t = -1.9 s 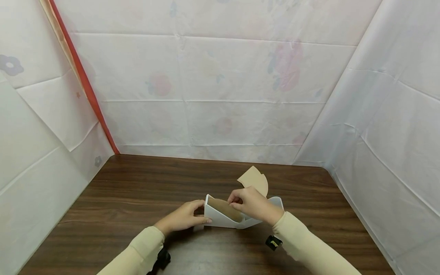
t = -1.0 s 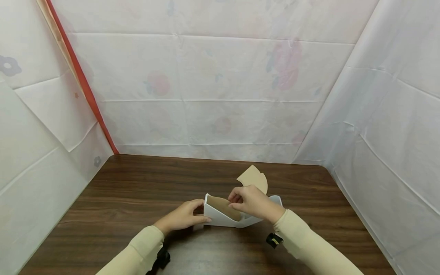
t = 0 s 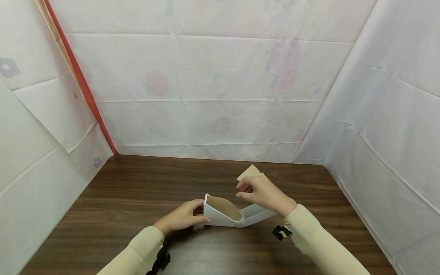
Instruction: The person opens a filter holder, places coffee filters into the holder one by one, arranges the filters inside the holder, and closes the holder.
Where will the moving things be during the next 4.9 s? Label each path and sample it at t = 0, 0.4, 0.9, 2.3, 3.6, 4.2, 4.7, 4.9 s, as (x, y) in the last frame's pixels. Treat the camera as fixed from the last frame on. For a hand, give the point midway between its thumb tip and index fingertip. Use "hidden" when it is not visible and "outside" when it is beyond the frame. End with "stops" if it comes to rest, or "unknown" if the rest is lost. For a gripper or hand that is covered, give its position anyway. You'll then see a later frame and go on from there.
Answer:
brown paper coffee filter: (250, 173) (250, 173) (250, 173) (250, 173) (250, 183) stops
right hand: (232, 194) (237, 189) (246, 179) (258, 181) (259, 184) (260, 185) (259, 187) (258, 188)

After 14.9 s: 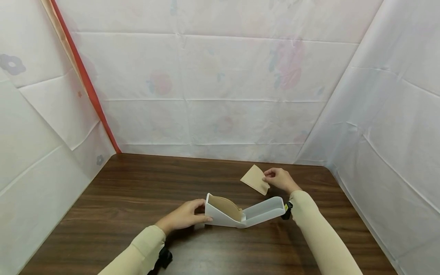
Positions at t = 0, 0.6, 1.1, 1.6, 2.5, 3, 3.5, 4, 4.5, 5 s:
right hand: (259, 177) (258, 177) (258, 177) (259, 183) (259, 186) (261, 186) (262, 181) (261, 175) (258, 174) (256, 174)

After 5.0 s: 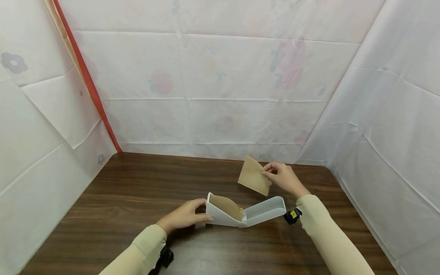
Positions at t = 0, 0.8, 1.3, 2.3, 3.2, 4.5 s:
brown paper coffee filter: (254, 176) (251, 174) (248, 176) (238, 190) (229, 203) (226, 208)
right hand: (257, 173) (256, 171) (255, 173) (244, 186) (233, 198) (227, 208)

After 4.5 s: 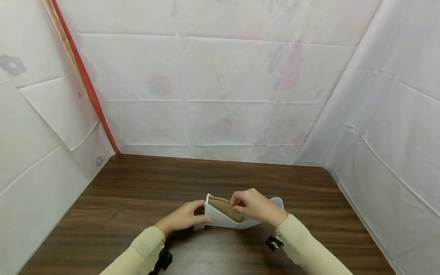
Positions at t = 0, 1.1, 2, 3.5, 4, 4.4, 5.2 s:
right hand: (226, 209) (229, 205) (241, 199) (268, 210) (270, 211) (268, 210) (258, 205)

